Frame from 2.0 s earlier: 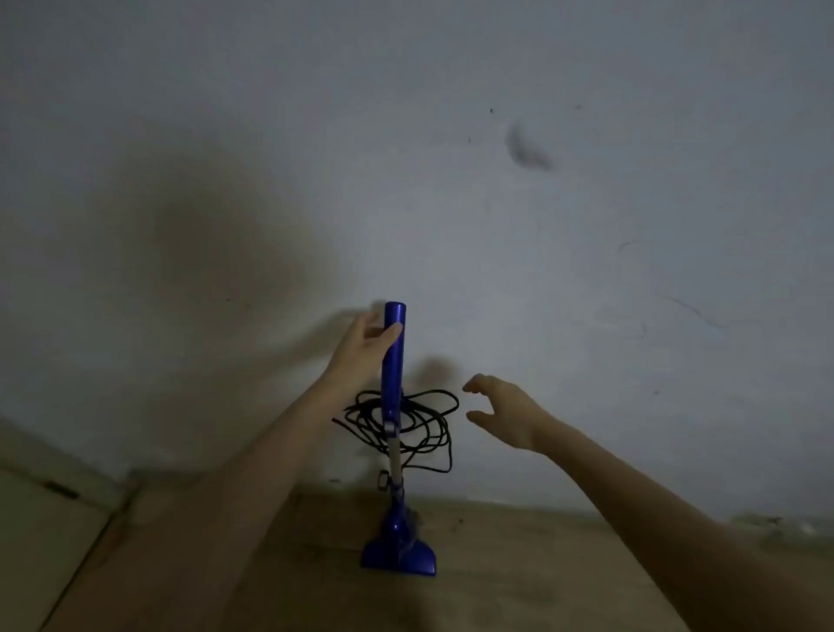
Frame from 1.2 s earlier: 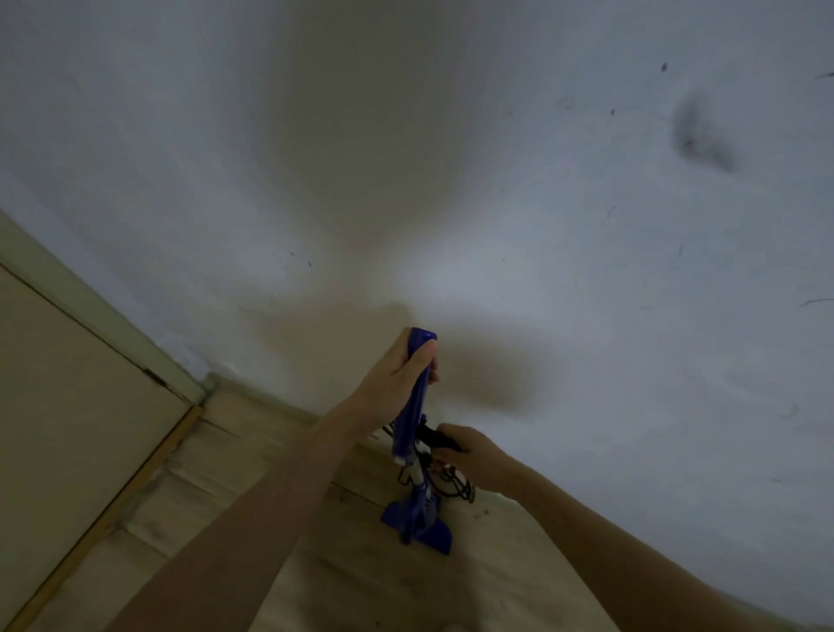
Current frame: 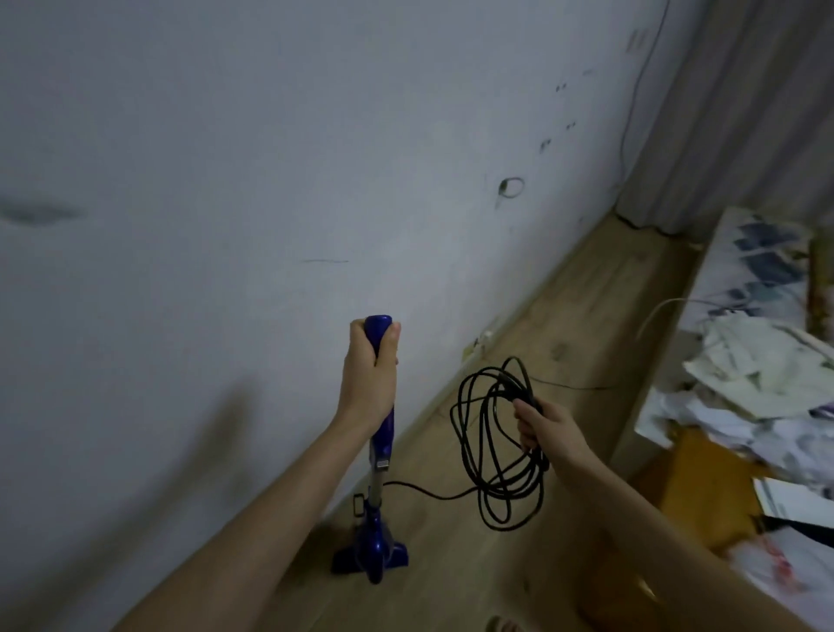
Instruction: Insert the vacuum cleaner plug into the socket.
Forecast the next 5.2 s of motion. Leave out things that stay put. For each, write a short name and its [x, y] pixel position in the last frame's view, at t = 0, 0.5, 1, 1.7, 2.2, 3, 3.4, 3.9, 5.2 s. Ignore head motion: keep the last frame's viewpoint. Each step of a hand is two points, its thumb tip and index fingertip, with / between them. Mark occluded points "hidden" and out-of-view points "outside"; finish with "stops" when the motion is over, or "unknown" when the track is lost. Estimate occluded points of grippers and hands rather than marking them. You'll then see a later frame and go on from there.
blue stick vacuum cleaner: [379, 466] [482, 380] [516, 309] [617, 239] [607, 223] [568, 226] [555, 243] [548, 238] [547, 231]
black power cord with plug: [499, 443] [567, 340] [584, 273] [677, 220] [659, 205] [611, 195] [607, 197] [610, 199] [637, 188]
left hand: [393, 321]/[393, 331] [487, 262]/[476, 270] [536, 202]/[533, 213] [662, 139]/[655, 149] [648, 126]/[638, 134] [607, 125]/[598, 137] [583, 155]/[577, 165] [572, 155]/[565, 158] [636, 187]/[641, 190]
right hand: [516, 404]/[514, 415] [568, 324]/[567, 331] [591, 269]/[584, 273] [683, 217]/[675, 221] [661, 204]/[656, 206] [611, 195]/[606, 197] [607, 199]/[602, 201] [609, 203]/[606, 204] [660, 185]/[650, 196]

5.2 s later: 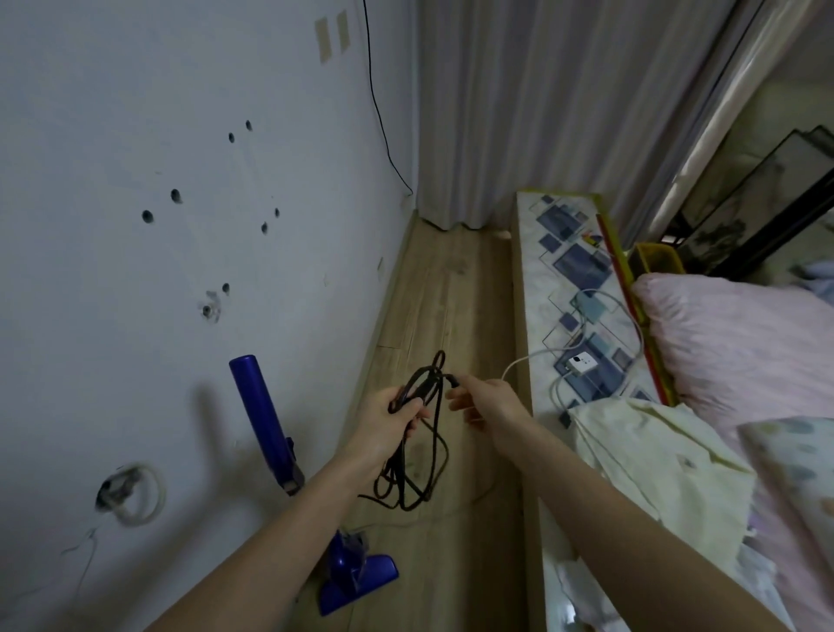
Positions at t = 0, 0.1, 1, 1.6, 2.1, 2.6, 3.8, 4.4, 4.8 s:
black power cord with plug: [414, 433] [423, 435] [433, 439] [443, 395] [442, 378] [490, 332] [501, 365] [497, 372] [485, 374]
left hand: [415, 399]/[427, 401] [419, 402]/[430, 401] [431, 416]/[435, 421] [415, 394]/[421, 395] [420, 368]/[412, 367] [553, 317]/[556, 325] [557, 362]/[557, 365] [549, 368]/[549, 370] [545, 368]/[542, 372]
right hand: [457, 375]/[448, 398] [448, 370]/[441, 396] [550, 352]/[537, 357] [513, 330]/[505, 335] [520, 313]/[514, 320] [587, 293]/[579, 290] [596, 350]/[599, 347] [588, 354]/[585, 355] [586, 357]/[585, 357]

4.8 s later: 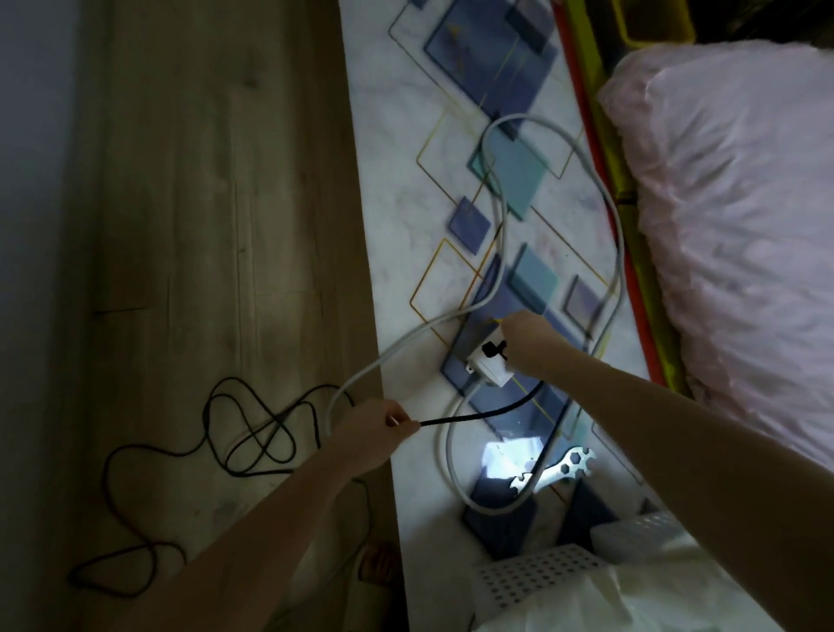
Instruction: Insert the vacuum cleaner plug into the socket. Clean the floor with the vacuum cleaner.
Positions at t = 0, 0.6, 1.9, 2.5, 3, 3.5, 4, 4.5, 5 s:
black power cord with plug: [287, 424] [273, 456] [226, 526] stops
left hand: [419, 419]/[411, 428] outside unknown
right hand: [514, 349]/[512, 341] outside unknown

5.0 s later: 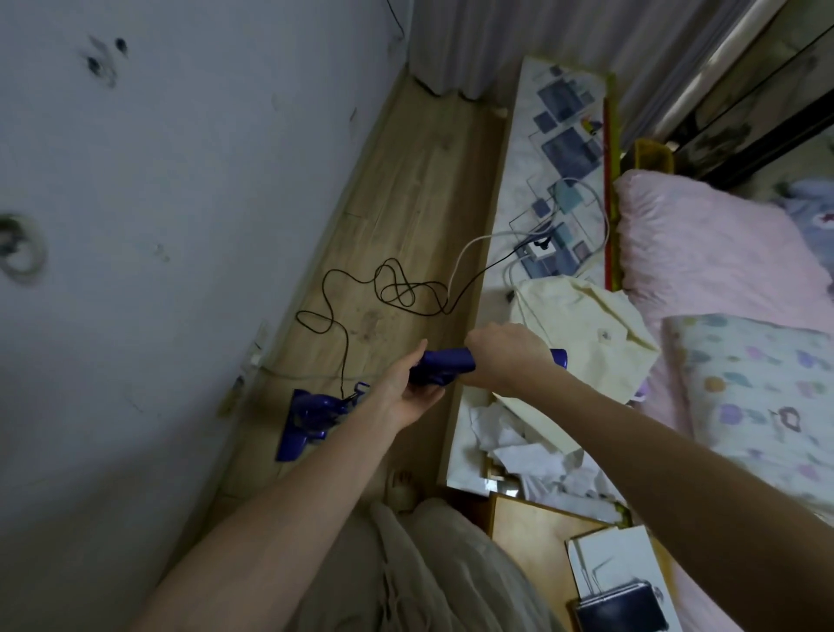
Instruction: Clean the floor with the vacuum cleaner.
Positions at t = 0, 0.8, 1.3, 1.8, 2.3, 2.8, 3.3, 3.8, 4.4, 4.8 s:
blue stick vacuum cleaner: [397, 384] [370, 394] [378, 400] [360, 390] [351, 448] [379, 553] [356, 510] [335, 457] [334, 541] [316, 585]
left hand: [433, 346]/[427, 360] [402, 365]/[390, 379] [401, 371]/[396, 384] [378, 358]/[374, 371] [368, 410]/[367, 420] [406, 510]/[392, 511] [382, 472]/[384, 483] [354, 420]/[354, 432] [355, 496]/[344, 500] [337, 535]/[334, 539]
right hand: [462, 362]/[473, 352] [425, 400]/[437, 390] [424, 404]/[439, 398] [402, 394]/[409, 385] [399, 457]/[407, 450] [434, 573]/[443, 544] [405, 516]/[421, 509] [385, 458]/[390, 441] [388, 559]/[389, 529] [360, 612]/[368, 571]

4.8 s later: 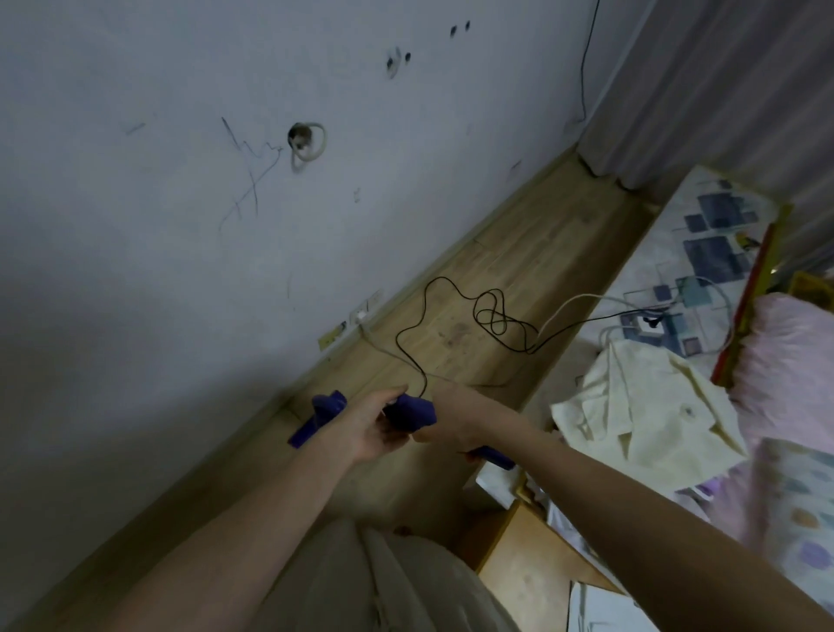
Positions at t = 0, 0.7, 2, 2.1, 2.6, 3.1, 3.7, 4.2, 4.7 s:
blue stick vacuum cleaner: [387, 413] [354, 404] [333, 451] [328, 465] [267, 597] outside outside outside outside
left hand: [414, 390]/[402, 406] [379, 382]/[376, 397] [357, 428]/[358, 445] [353, 440]/[355, 458] [313, 562]/[312, 577] [279, 619]/[294, 614] outside outside outside
right hand: [416, 433]/[428, 419] [380, 423]/[394, 413] [347, 466]/[370, 492] [342, 483]/[365, 505] [300, 631]/outside outside outside outside outside

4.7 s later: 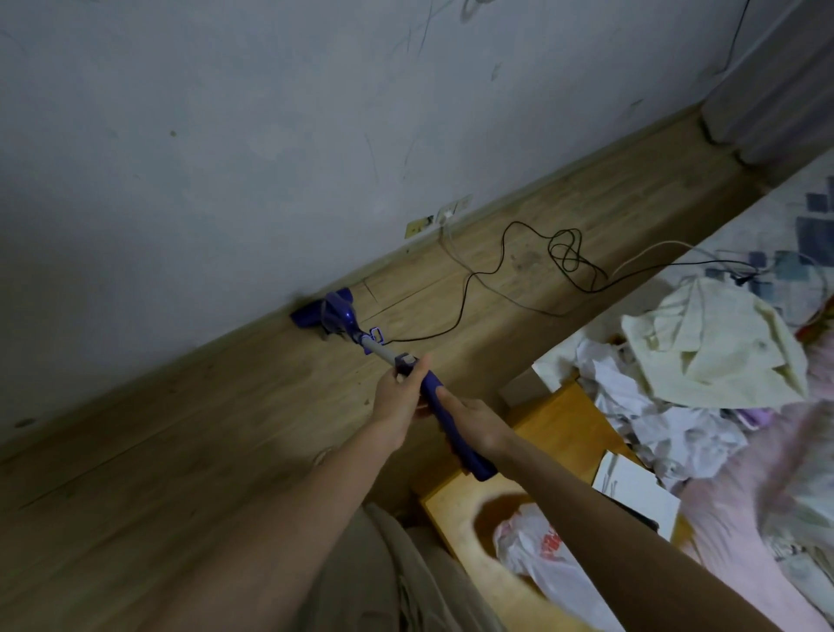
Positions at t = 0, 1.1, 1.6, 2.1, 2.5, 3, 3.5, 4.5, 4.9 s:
blue stick vacuum cleaner: [400, 364] [395, 370] [415, 387] [393, 340] [392, 325] [367, 299] [369, 256] [432, 362] [439, 375]
left hand: [427, 359]/[423, 367] [415, 362]/[414, 372] [433, 368]/[436, 381] [411, 322]/[415, 338] [413, 312]/[419, 329] [396, 282]/[397, 305] [400, 242]/[408, 263] [443, 343]/[447, 361] [447, 357]/[454, 373]
right hand: [440, 386]/[431, 421] [436, 395]/[427, 428] [461, 406]/[452, 441] [428, 349]/[430, 379] [431, 336]/[431, 370] [390, 301]/[388, 337] [407, 248]/[425, 288] [467, 370]/[472, 410] [480, 373]/[490, 411]

